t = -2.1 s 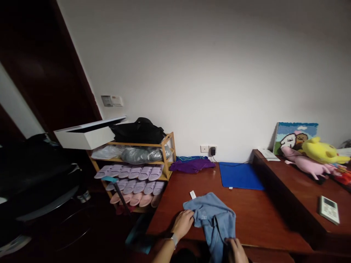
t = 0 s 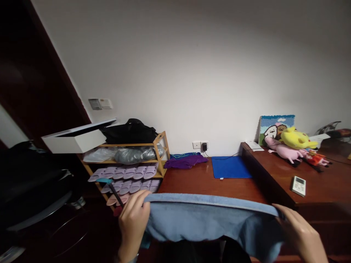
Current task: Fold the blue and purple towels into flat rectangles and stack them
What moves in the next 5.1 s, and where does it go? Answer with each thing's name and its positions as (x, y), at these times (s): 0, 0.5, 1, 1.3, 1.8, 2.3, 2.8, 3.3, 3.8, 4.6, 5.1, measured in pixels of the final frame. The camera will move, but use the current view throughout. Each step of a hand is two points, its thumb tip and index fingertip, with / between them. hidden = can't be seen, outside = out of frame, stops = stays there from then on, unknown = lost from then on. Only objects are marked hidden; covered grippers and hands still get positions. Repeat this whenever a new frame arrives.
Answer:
gray-blue towel: (211, 221) (213, 232) (215, 232) (212, 209) (211, 197) (208, 195) stops
left hand: (143, 199)/(151, 193) (119, 211)/(121, 204) (146, 200)/(145, 203) (165, 185)/(164, 186) (171, 180)/(172, 180) (170, 178)/(169, 179) (176, 184)/(177, 179) (178, 185)/(179, 179) (177, 187)/(177, 181) stops

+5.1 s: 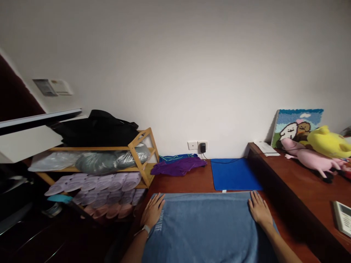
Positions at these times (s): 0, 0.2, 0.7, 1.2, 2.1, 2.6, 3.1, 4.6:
gray-blue towel: (208, 227) (208, 227) (208, 227) (208, 227) (208, 227) (208, 227) (208, 227) (205, 235)
left hand: (163, 202)/(165, 195) (162, 202)/(163, 194) (160, 216)/(161, 206) (161, 221)/(163, 210) (161, 224)/(163, 213) (155, 237)/(158, 223) (154, 242)/(161, 230) outside/(264, 261)
right hand: (250, 201)/(252, 192) (247, 201)/(249, 192) (232, 211)/(232, 200) (237, 215)/(236, 203) (270, 229)/(266, 215) (261, 209)/(258, 199) (255, 200)/(253, 192) (254, 188)/(251, 190)

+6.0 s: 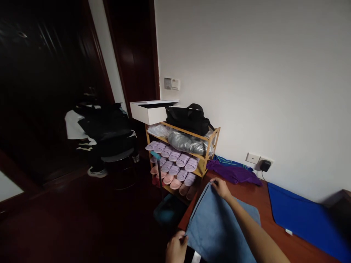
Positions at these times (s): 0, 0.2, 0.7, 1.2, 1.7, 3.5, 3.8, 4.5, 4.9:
gray-blue towel: (219, 230) (227, 231) (259, 258) outside outside (244, 237) (236, 223) (239, 228) (239, 228)
left hand: (185, 236)/(187, 234) (186, 231)/(188, 230) (208, 230)/(206, 219) (264, 236)/(241, 211) (275, 251)/(258, 230) (207, 230)/(203, 229) unknown
right hand: (213, 183)/(210, 181) (226, 184)/(223, 184) (339, 233)/(324, 223) unknown

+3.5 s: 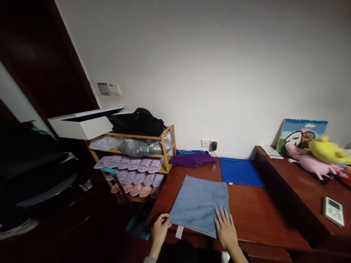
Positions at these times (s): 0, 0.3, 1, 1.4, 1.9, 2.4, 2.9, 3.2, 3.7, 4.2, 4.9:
gray-blue towel: (201, 204) (195, 197) stops
right hand: (214, 220)/(215, 208) (212, 212)/(213, 201) (214, 217)/(217, 206) (211, 220)/(215, 207) (212, 218)/(216, 207) (212, 202)/(216, 194) (212, 203)/(216, 194) (212, 203)/(216, 194) (211, 188)/(213, 181) (210, 188)/(213, 182) (210, 185)/(213, 178)

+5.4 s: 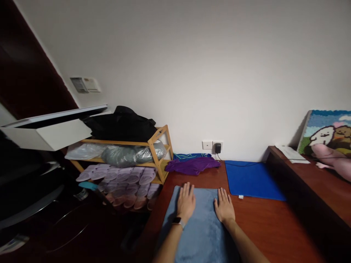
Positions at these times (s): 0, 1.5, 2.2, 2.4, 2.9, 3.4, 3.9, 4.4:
left hand: (194, 196)/(195, 185) (196, 202)/(194, 193) (176, 208)/(176, 199) (186, 226)/(187, 213) (164, 250)/(164, 231) (220, 256)/(221, 236) (175, 257)/(175, 236) (189, 246)/(188, 226)
right hand: (216, 199)/(219, 189) (216, 196)/(219, 187) (219, 232)/(222, 216) (220, 244)/(224, 226) (220, 255)/(223, 233) outside/(222, 244) outside/(225, 244) (219, 243)/(223, 225)

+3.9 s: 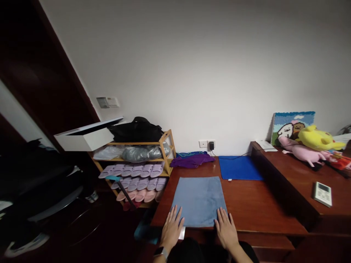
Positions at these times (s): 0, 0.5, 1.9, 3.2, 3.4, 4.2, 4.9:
left hand: (183, 219)/(181, 207) (192, 210)/(190, 199) (210, 190)/(208, 182) (208, 182)/(208, 176) (195, 181)/(192, 176) (203, 190)/(201, 183) (190, 192)/(188, 184)
right hand: (215, 219)/(217, 209) (212, 208)/(215, 198) (212, 191)/(215, 185) (210, 184)/(213, 178) (210, 183)/(213, 177) (210, 183)/(214, 177) (209, 198)/(213, 190)

